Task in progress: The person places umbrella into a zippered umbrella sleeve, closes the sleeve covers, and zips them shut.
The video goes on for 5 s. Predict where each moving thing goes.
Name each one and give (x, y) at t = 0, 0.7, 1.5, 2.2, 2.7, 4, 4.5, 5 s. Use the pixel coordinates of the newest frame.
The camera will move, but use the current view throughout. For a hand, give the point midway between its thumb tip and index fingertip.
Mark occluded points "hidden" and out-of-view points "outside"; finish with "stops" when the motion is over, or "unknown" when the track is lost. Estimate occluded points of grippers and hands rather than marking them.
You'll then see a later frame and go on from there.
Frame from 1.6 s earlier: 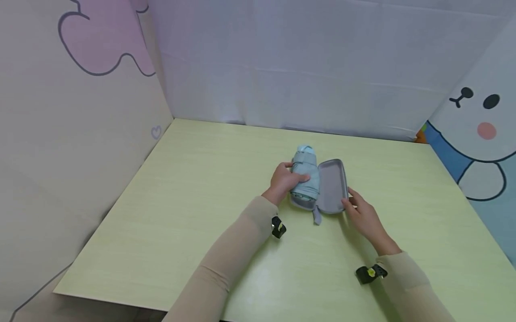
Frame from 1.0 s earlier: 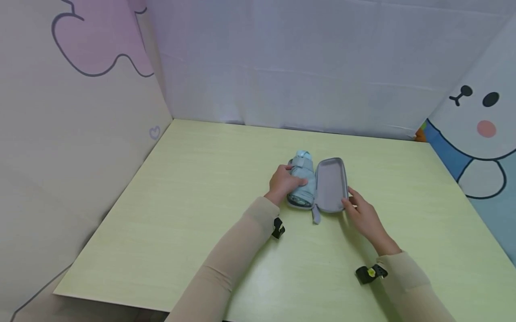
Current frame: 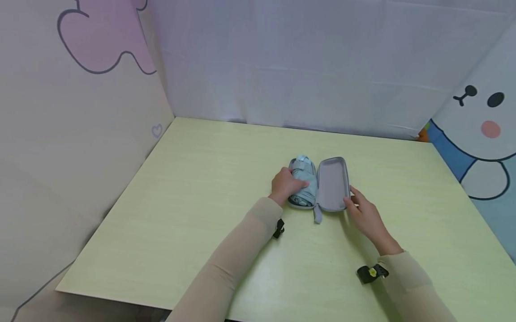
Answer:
light blue folded umbrella: (303, 181) (301, 182) (302, 183) (293, 183) stops
left hand: (298, 178) (298, 179) (298, 183) (289, 173) (286, 171) stops
right hand: (348, 190) (347, 190) (348, 189) (347, 188) (343, 185) (333, 179) (330, 177) (325, 176)

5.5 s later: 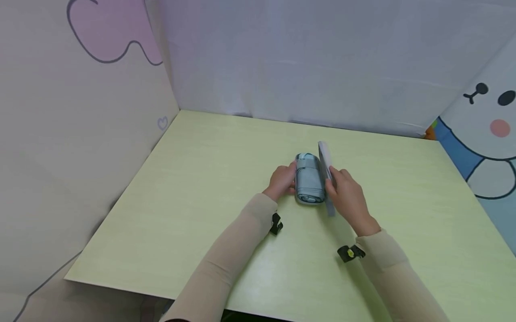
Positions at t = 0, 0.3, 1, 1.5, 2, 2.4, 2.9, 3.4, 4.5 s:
left hand: (291, 166) (291, 166) (292, 166) (294, 168) (296, 169) (295, 169) (295, 172) (299, 174) (299, 177)
right hand: (328, 173) (325, 173) (316, 175) (312, 177) (308, 179) (305, 181) (300, 182) (296, 186) (307, 181)

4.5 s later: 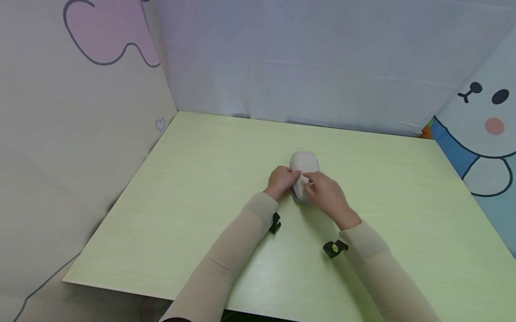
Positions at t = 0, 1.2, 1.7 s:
right hand: (305, 181) (319, 180) (317, 180)

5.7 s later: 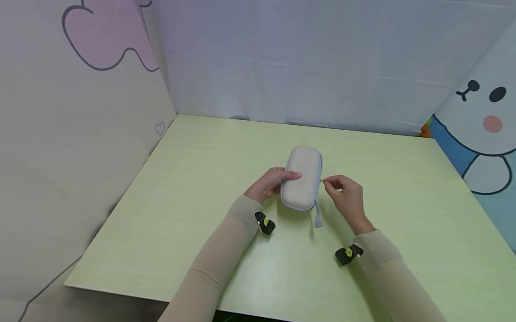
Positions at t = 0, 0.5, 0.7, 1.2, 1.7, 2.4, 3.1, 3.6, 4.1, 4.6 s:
light gray zippered umbrella case: (302, 179) (303, 180) (304, 180) (305, 183) (305, 183) (306, 186) (306, 189) (307, 194) stops
left hand: (299, 175) (300, 176) (300, 175) (301, 178) (302, 179) (304, 182) (304, 186) (305, 190) stops
right hand: (324, 182) (326, 180) (325, 178) (327, 179) (329, 178) (333, 174) stops

